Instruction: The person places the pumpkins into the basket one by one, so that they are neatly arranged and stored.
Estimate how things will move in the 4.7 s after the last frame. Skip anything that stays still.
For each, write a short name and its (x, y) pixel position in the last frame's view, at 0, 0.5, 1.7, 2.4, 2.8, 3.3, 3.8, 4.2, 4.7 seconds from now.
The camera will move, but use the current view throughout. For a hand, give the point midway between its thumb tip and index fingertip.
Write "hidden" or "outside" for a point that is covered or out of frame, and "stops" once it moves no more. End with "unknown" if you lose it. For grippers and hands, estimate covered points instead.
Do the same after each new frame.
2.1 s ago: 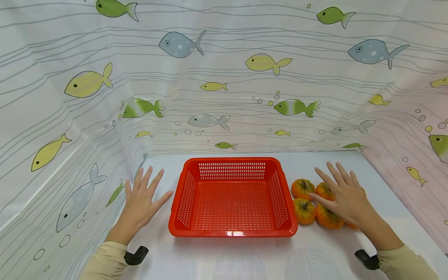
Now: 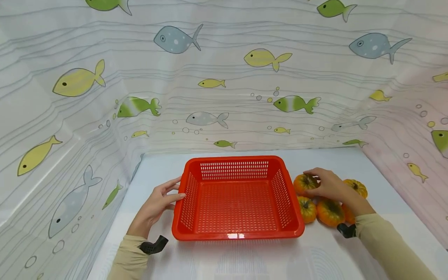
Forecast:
small orange pumpkin: (305, 184) (308, 175) (257, 163) (228, 176) (218, 181) (214, 184) stops
right hand: (299, 183) (304, 173) (252, 165) (221, 177) (212, 182) (208, 185) (208, 185) (210, 180) (215, 175)

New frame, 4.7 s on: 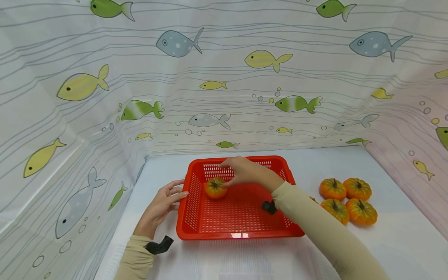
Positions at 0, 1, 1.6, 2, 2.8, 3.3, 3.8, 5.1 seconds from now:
small orange pumpkin: (333, 190) (333, 190) (333, 190) (333, 190) (331, 188) (329, 186) (322, 174) (275, 168)
right hand: (217, 178) (274, 162) (306, 174) (321, 182) (323, 190) (319, 185) (313, 174) (267, 171)

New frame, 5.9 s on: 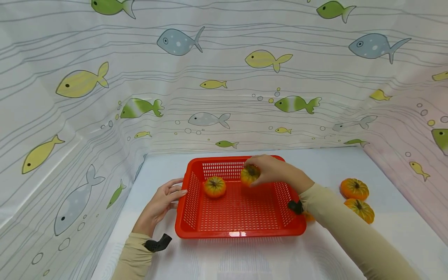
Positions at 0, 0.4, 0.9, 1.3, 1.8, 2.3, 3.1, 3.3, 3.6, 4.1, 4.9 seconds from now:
small orange pumpkin: (251, 176) (243, 180) (238, 184) stops
right hand: (243, 179) (235, 183) (231, 185) (230, 185) (229, 185) (228, 185) (238, 173) (243, 170) (252, 165) (274, 161) (312, 166)

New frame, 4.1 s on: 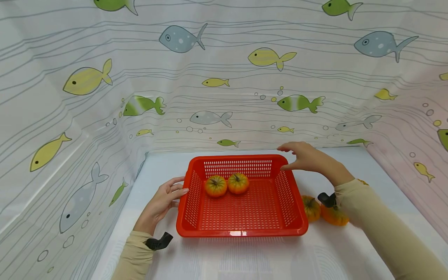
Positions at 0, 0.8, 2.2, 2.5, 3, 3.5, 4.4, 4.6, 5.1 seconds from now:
small orange pumpkin: (357, 190) (357, 190) (357, 190) (356, 190) (356, 188) (347, 182) (319, 172) (313, 171) (298, 167)
right hand: (276, 160) (315, 166) (351, 186) (351, 187) (351, 185) (341, 179) (311, 170) (306, 169) (291, 166)

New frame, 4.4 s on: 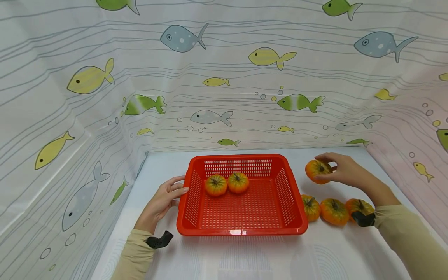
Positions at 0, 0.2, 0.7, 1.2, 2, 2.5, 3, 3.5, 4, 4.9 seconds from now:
small orange pumpkin: (318, 171) (313, 170) (298, 167) (283, 167) (267, 171) (261, 175) (259, 179) (259, 181) stops
right hand: (311, 170) (306, 169) (291, 166) (275, 167) (260, 172) (254, 175) (251, 181) (254, 184) (253, 186) (253, 177)

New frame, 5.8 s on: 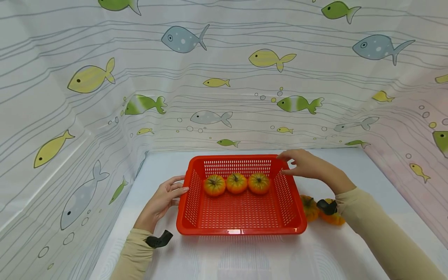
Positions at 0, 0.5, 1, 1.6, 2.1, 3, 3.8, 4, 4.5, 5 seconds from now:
small orange pumpkin: (308, 208) (308, 208) (308, 208) (308, 208) (308, 208) (310, 202) (311, 188) (311, 185) (301, 180) (281, 178)
right hand: (276, 167) (293, 176) (297, 197) (299, 205) (299, 208) (302, 202) (307, 187) (307, 185) (297, 180) (276, 180)

